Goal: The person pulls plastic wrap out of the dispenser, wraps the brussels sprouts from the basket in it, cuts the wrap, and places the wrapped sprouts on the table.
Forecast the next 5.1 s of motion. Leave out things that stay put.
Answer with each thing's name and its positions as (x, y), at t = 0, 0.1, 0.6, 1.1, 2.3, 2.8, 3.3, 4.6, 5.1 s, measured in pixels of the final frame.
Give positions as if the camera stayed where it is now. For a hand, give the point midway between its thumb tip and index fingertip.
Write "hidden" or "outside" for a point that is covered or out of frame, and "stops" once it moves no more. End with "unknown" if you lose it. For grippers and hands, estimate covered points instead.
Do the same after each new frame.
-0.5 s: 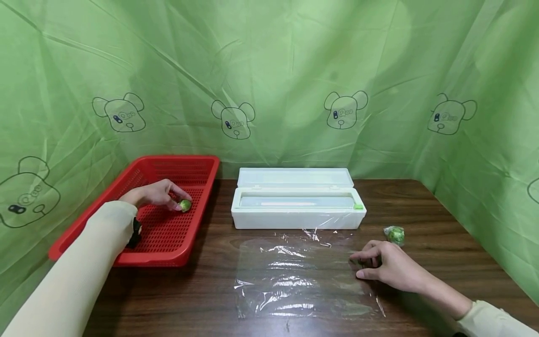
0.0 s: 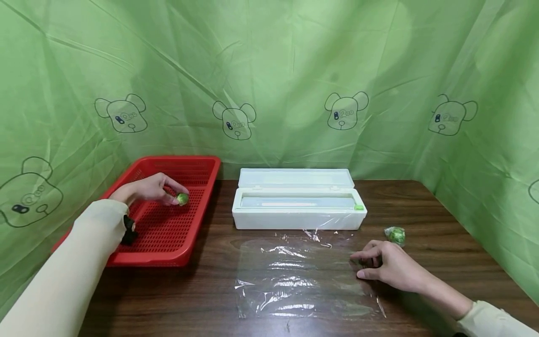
brussels sprout: (182, 198) (183, 197) (186, 187) (198, 183) (283, 258) (303, 291) stops
left hand: (179, 199) (179, 197) (182, 187) (194, 183) (283, 264) (306, 295) (305, 293) (252, 325) (241, 319)
right hand: (353, 268) (353, 268) (352, 268) (353, 267) (353, 268) (353, 269) (354, 269) (371, 322) (374, 320)

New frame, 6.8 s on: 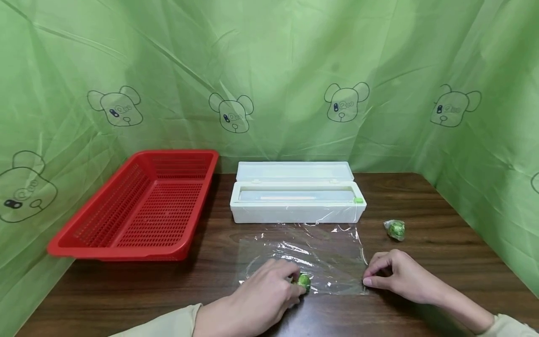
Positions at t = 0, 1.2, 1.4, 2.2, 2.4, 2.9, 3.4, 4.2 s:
brussels sprout: (303, 282) (302, 276) (302, 275) (301, 270) (301, 270) (299, 265) (301, 262) (298, 257)
clear plastic wrap sheet: (304, 261) (302, 256) (302, 255) (301, 252) (301, 251) (299, 249) (301, 247) (299, 244)
left hand: (303, 301) (300, 273) (299, 272) (299, 278) (300, 275) (300, 267) (300, 263) (296, 259)
right hand: (365, 285) (308, 280) (303, 279) (301, 272) (302, 270) (302, 260) (301, 266) (298, 259)

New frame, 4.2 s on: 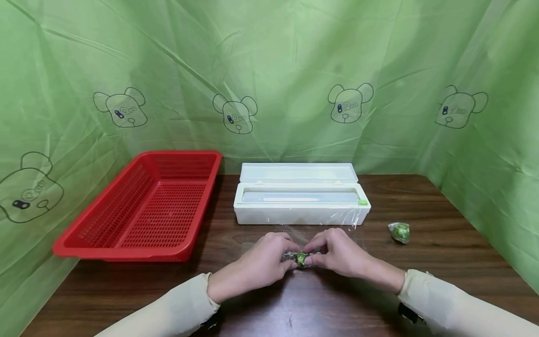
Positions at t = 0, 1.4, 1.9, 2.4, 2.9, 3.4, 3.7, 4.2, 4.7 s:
brussels sprout: (302, 259) (300, 250) (301, 247) (300, 243) stops
clear plastic wrap sheet: (302, 246) (302, 241) (302, 239) (301, 237) (300, 235) (300, 234) (301, 234) (300, 233) (304, 236)
left hand: (300, 261) (298, 249) (298, 250) (297, 243) (296, 240) stops
right hand: (302, 261) (302, 254) (301, 249) (302, 245) (301, 244) (300, 243) (300, 241) (300, 242) (311, 233)

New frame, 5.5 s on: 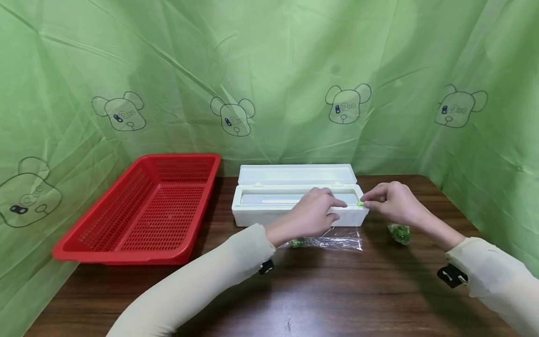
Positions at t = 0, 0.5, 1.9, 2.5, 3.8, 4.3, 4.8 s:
green slide cutter tab: (360, 203) (360, 203) (364, 204) (360, 203) (334, 203) (319, 204) (305, 203)
left hand: (343, 213) (351, 208) (367, 206) (362, 206) (334, 205) (319, 206) (305, 205)

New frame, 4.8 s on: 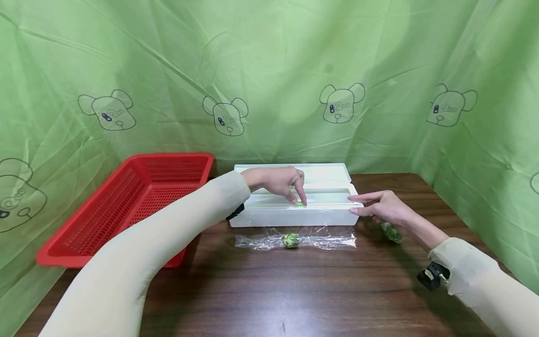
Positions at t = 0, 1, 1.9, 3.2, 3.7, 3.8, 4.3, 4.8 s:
green slide cutter tab: (300, 204) (268, 207) (242, 206) (232, 206) stops
left hand: (300, 206) (267, 208) (240, 207) (230, 207) (248, 200) (248, 204) (241, 205) (241, 210)

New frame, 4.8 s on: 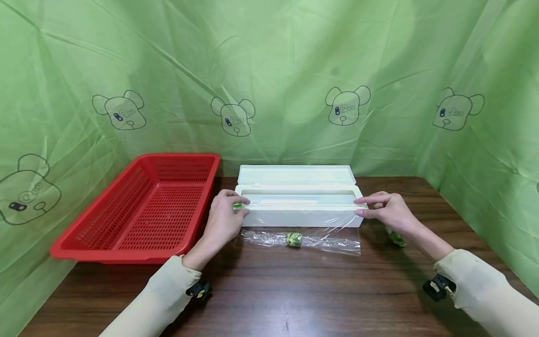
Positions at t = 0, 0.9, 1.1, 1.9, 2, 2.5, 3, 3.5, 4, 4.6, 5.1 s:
clear plastic wrap sheet: (302, 237) (303, 236) (303, 236) (303, 238) (303, 239) (302, 242) (302, 243) (304, 246) (304, 246) stops
left hand: (247, 208) (246, 215) (245, 217) (244, 220) (244, 219) (242, 221) (244, 223) (249, 232) (248, 235) (249, 239) (249, 244)
right hand: (356, 207) (358, 213) (360, 215) (362, 220) (361, 221) (361, 229) (361, 235) (358, 242) (356, 244) (356, 247) (356, 257)

